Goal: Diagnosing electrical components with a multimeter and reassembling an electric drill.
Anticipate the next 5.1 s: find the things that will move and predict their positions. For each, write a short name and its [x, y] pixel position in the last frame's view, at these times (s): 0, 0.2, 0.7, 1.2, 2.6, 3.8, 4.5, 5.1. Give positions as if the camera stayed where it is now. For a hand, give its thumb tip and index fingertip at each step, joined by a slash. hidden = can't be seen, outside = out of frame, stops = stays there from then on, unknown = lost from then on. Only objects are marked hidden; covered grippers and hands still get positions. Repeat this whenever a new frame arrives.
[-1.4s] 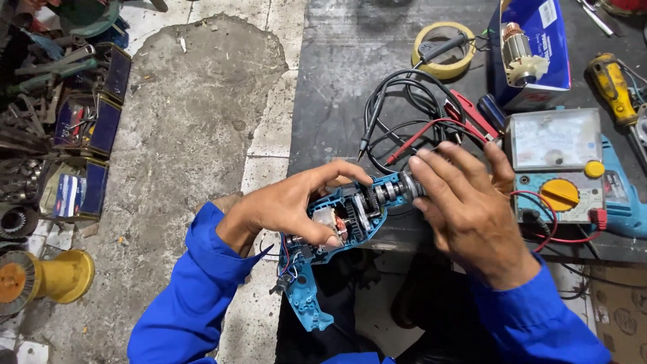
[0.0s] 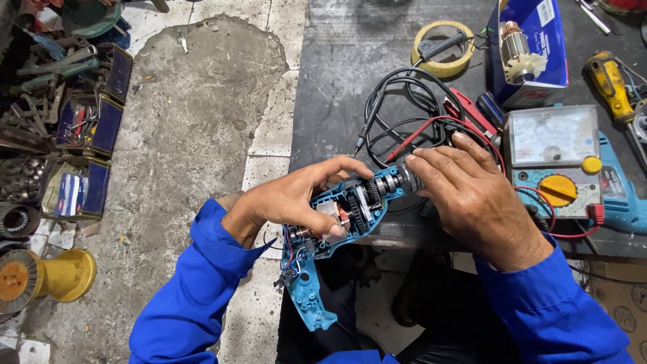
opened blue electric drill with exposed motor: [339, 215] [337, 214] [323, 193] [343, 184] [364, 192] [384, 195] [379, 183] [383, 187]
tangle of black cord and red test leads: [412, 117] [412, 117] [416, 129] [419, 117] [429, 133] stops
left hand: [342, 233]/[370, 180] [341, 231]/[366, 170] [329, 186]/[305, 133] [352, 173]/[317, 128] [362, 190]/[317, 143] [377, 192]/[327, 155] [374, 187]/[336, 146] [378, 190]/[342, 154]
right hand: [420, 176]/[409, 161] [419, 181]/[414, 147] [398, 230]/[387, 198] [419, 188]/[415, 179] [466, 269]/[483, 242] [475, 248]/[486, 222] [494, 276]/[493, 261] [472, 294]/[480, 266]

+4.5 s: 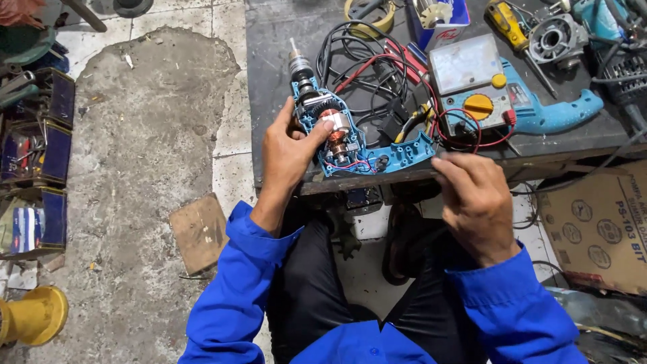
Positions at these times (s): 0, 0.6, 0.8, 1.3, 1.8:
right hand: [436, 174]/[433, 161] [426, 202]/[426, 172] [438, 209]/[438, 195] [441, 183]/[437, 173] [369, 170]/[372, 146]

